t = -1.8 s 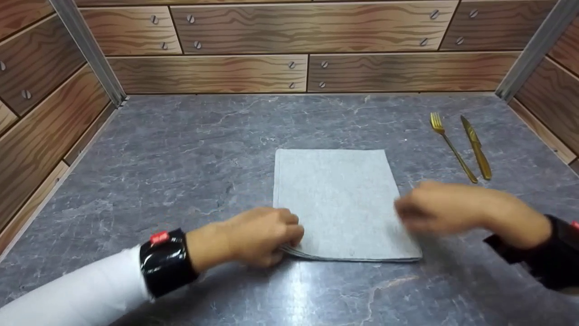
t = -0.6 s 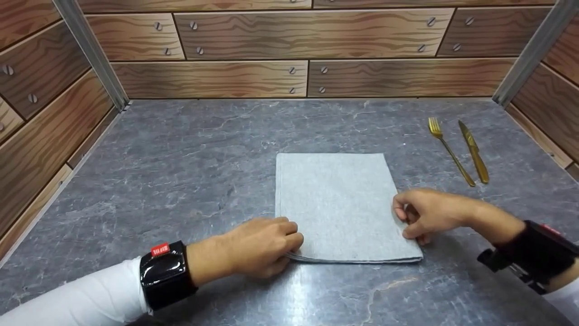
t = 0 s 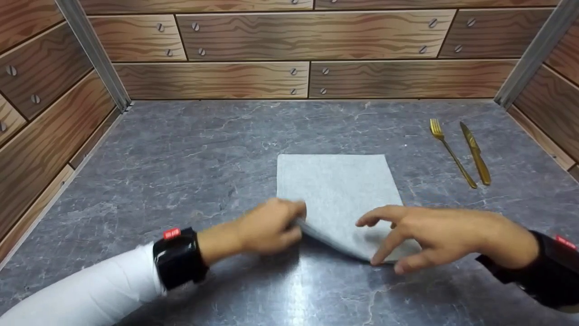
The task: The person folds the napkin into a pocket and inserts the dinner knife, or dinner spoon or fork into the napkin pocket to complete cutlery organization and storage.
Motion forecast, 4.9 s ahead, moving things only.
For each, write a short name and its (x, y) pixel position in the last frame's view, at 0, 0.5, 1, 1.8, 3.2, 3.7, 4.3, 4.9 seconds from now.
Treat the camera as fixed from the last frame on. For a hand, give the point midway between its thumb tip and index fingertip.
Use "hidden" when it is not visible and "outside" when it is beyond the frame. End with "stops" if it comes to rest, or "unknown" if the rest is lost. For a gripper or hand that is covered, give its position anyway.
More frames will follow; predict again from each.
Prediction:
light gray cloth napkin: (339, 203) (338, 194) (336, 185) (334, 185) (336, 196) (329, 186) (361, 207) (354, 186)
left hand: (308, 229) (303, 194) (294, 182) (289, 183) unknown
right hand: (391, 269) (409, 238) (389, 193) (389, 194) (390, 202) (390, 198) (394, 209) (406, 199)

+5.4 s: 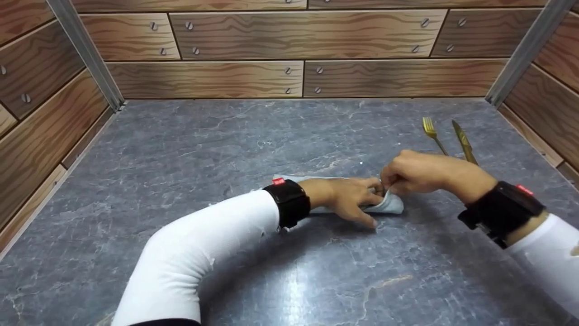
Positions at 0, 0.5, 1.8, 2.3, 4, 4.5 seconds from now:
light gray cloth napkin: (384, 205) (370, 200) (328, 198) (329, 198) (315, 215) (309, 216)
left hand: (386, 217) (368, 213) (294, 216) (291, 196) (279, 174) (305, 169)
right hand: (398, 195) (392, 200) (371, 214) (371, 200) (359, 252) (338, 272)

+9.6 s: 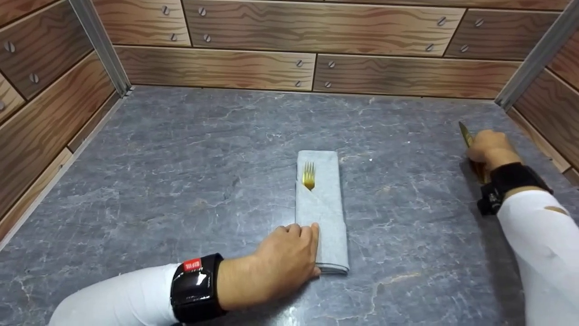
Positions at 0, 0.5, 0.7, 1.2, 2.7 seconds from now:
gold dinner knife: (447, 155) (430, 158) (428, 160) (375, 136) hidden

